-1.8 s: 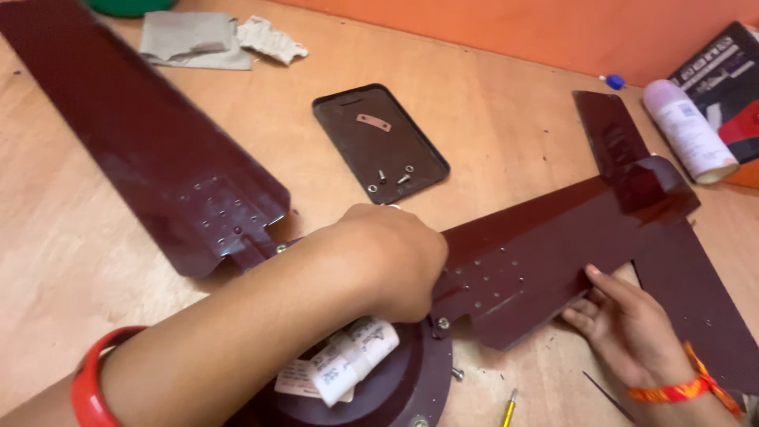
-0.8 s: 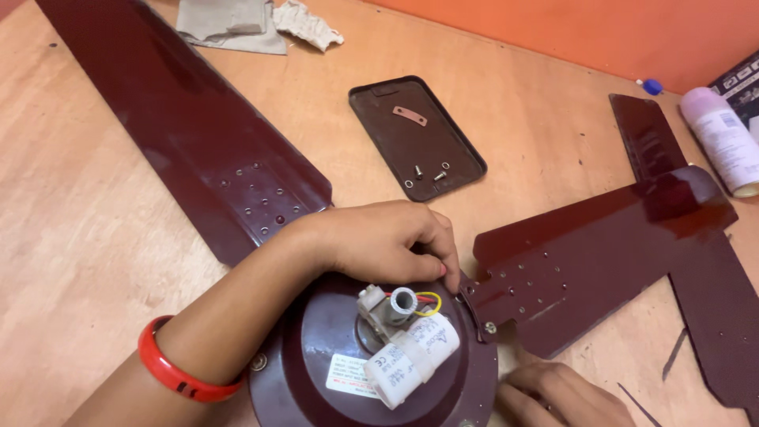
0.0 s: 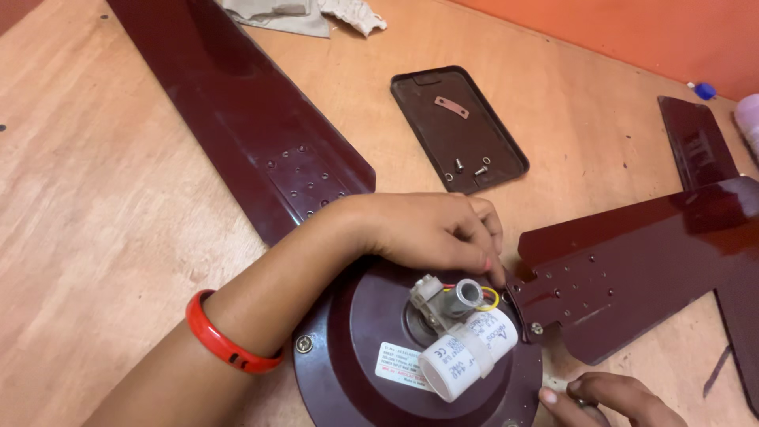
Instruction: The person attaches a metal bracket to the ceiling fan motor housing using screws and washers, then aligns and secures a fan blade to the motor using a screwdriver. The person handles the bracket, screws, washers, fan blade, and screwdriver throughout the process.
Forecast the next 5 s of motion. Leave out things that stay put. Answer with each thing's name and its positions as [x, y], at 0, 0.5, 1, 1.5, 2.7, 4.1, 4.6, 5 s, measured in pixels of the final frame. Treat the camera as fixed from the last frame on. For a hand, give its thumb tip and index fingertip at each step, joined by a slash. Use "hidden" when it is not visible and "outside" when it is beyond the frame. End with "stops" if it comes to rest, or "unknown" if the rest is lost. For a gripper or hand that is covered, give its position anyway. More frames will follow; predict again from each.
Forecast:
maroon fan blade: [640, 263] [642, 261] [671, 248] [647, 254] [643, 272] [607, 277] [669, 246] [663, 243]
left hand: [482, 270]/[493, 287] [477, 276]/[500, 294] [469, 280]/[500, 295] [480, 279]/[503, 293] [478, 275]/[500, 285] [471, 278]/[511, 276] [475, 283]/[495, 282] [474, 281]/[496, 278]
right hand: [549, 411]/[542, 393] [581, 389]/[545, 360] [607, 234]/[573, 221] [582, 216]/[554, 223] [588, 214]/[563, 219] [607, 235]/[583, 210] [550, 306]/[518, 280] [555, 305]/[520, 285]

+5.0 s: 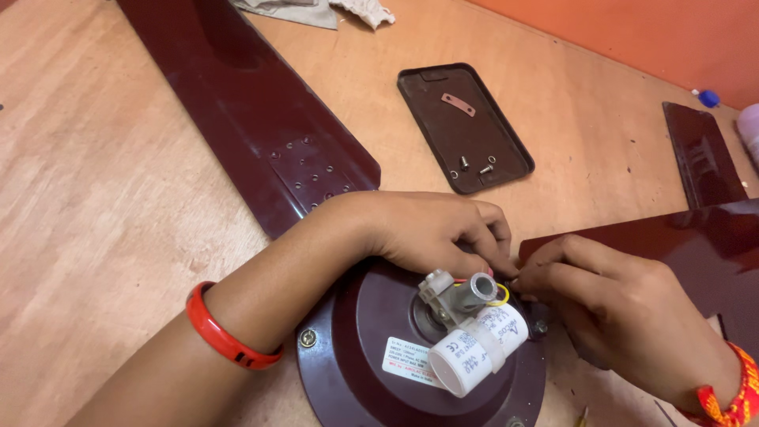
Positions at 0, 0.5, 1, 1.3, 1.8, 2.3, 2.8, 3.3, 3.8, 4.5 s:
maroon fan blade: [676, 249] [667, 241] [656, 274] [661, 273] [657, 283] [655, 297] [659, 304] [659, 311] [654, 313] [657, 318]
small silver screw: [515, 285] [524, 287] [524, 287] hidden hidden hidden [533, 283] [535, 288] stops
left hand: [481, 281]/[503, 279] [480, 285]/[521, 281] [507, 281]/[534, 275] [524, 302]/[539, 294] [525, 294]/[536, 289] [522, 284]/[544, 294] [511, 279]/[551, 277] [498, 269]/[521, 277] [512, 311]/[527, 295] [504, 301]/[529, 293]
right hand: [561, 308]/[527, 286] [576, 293]/[561, 265] [718, 342]/[712, 332] [741, 336]/[676, 331] [687, 318]/[674, 288] [693, 337]/[664, 326] [711, 348]/[673, 341] [710, 358]/[683, 343] [701, 359]/[688, 341] [695, 366]/[699, 344]

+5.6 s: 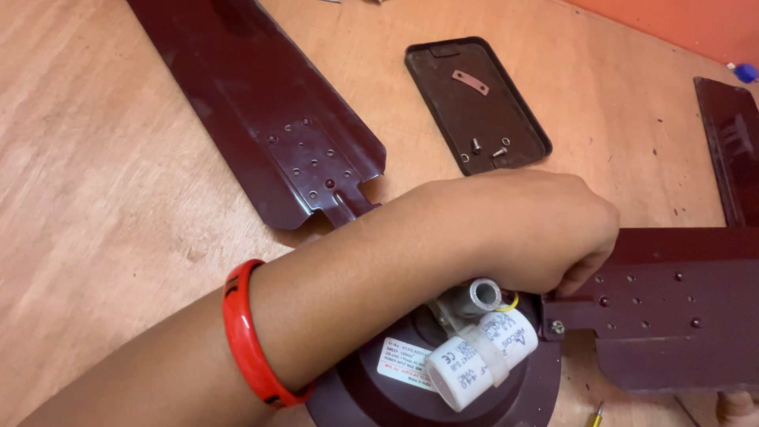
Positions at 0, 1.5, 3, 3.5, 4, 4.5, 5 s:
maroon fan blade: [682, 308] [689, 311] [685, 312] [678, 312] [709, 307] outside outside
left hand: [544, 271]/[553, 287] [545, 255]/[576, 248] [540, 273]/[545, 273] [544, 282]/[555, 278] [578, 228]/[608, 230] [500, 345]/[458, 232] [505, 370]/[482, 251]
right hand: [727, 351]/[731, 338] [734, 346]/[732, 332] [748, 360]/[745, 344] [734, 362]/[739, 347] [713, 405]/[695, 358] [603, 323]/[561, 269] [552, 281]/[564, 267]

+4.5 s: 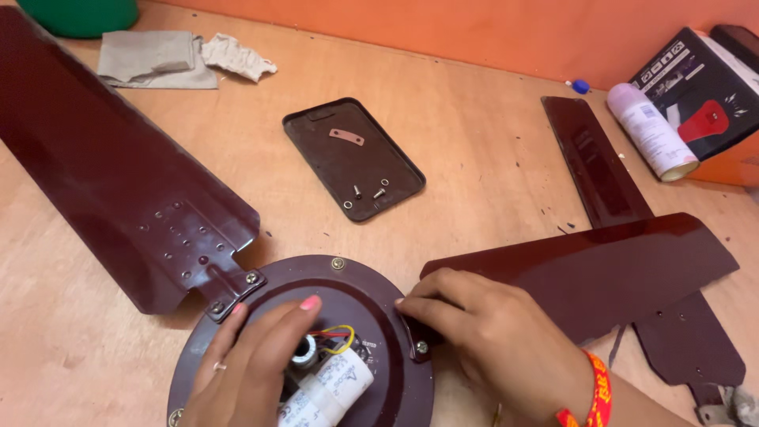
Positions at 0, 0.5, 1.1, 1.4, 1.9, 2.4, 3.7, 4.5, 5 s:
yellow screwdriver: [497, 416] [497, 416] [497, 416] [491, 388] [478, 320] [479, 326] [484, 322] [476, 312] [490, 310]
left hand: [360, 387]/[304, 298] [370, 409]/[321, 312] [361, 407]/[309, 308] [387, 407]/[377, 384] [405, 404]/[413, 397] [403, 406]/[410, 400] [402, 409]/[404, 401] [400, 410]/[399, 401] [396, 413]/[395, 404]
right hand: [449, 343]/[405, 306] [414, 316]/[424, 301] [584, 369]/[593, 345] [631, 374]/[657, 341] [490, 331]/[501, 281] [481, 338]/[491, 286] [497, 328]/[514, 276] [435, 321]/[490, 268] [439, 340]/[497, 286]

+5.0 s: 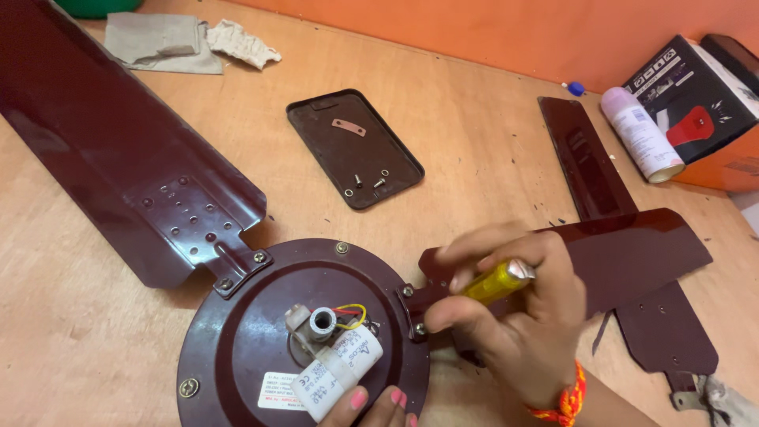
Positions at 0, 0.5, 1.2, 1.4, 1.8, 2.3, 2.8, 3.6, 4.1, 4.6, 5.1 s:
maroon fan blade: [587, 270] [587, 270] [587, 270] [587, 270] [587, 270] [587, 270] [587, 270] [587, 270] [587, 270] [585, 246] [613, 262]
round maroon fan motor with capacitor and attached blade: [305, 349] [305, 349] [305, 349] [305, 349] [305, 349] [305, 349] [305, 349] [305, 349] [302, 355] [301, 305] [298, 309]
yellow screwdriver: [486, 288] [467, 289] [497, 285] [484, 317] [481, 314] [477, 285] [470, 301] [480, 275] [462, 283] [456, 236] [444, 200]
left hand: [390, 393]/[389, 384] [384, 395]/[380, 384] [365, 386]/[365, 377] [372, 387]/[372, 379] [383, 391]/[384, 384] [388, 392]/[390, 390] [392, 396]/[393, 397] [398, 408]/[411, 414] [395, 413]/[403, 408] [375, 382]/[388, 339] [427, 392]/[396, 302]
right hand: [435, 314]/[494, 263] [487, 298]/[468, 233] [464, 318]/[492, 228] [474, 368]/[499, 268] [497, 328]/[483, 294] [440, 291]/[480, 254] [489, 302]/[468, 252] [462, 259]/[508, 242] [445, 283]/[461, 229] [470, 235]/[462, 189] [439, 196]/[449, 148]

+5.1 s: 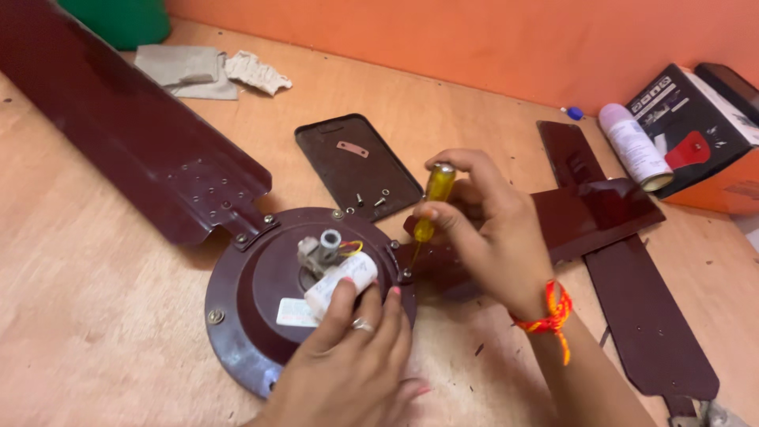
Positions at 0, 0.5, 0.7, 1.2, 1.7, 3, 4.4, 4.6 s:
maroon fan blade: [551, 225] [551, 225] [551, 225] [551, 225] [551, 225] [580, 258] [580, 243] [580, 243]
round maroon fan motor with capacitor and attached blade: [312, 299] [312, 299] [312, 299] [312, 299] [312, 299] [319, 312] [320, 336] [320, 336]
yellow screwdriver: [433, 204] [439, 207] [445, 212] [432, 217] [445, 223] [452, 229] [462, 245] [466, 246]
left hand: [424, 379]/[396, 299] [405, 337]/[392, 308] [406, 339]/[395, 301] [401, 336]/[389, 311] [400, 338]/[388, 310] [391, 389]/[406, 329] outside/[411, 333] [425, 424]/[410, 336]
right hand: [429, 203]/[436, 165] [415, 201]/[453, 177] [418, 199]/[459, 181] [412, 214]/[429, 176] [440, 224]/[449, 201] [437, 223]/[454, 200] [442, 245]/[467, 224] [450, 250]/[469, 220]

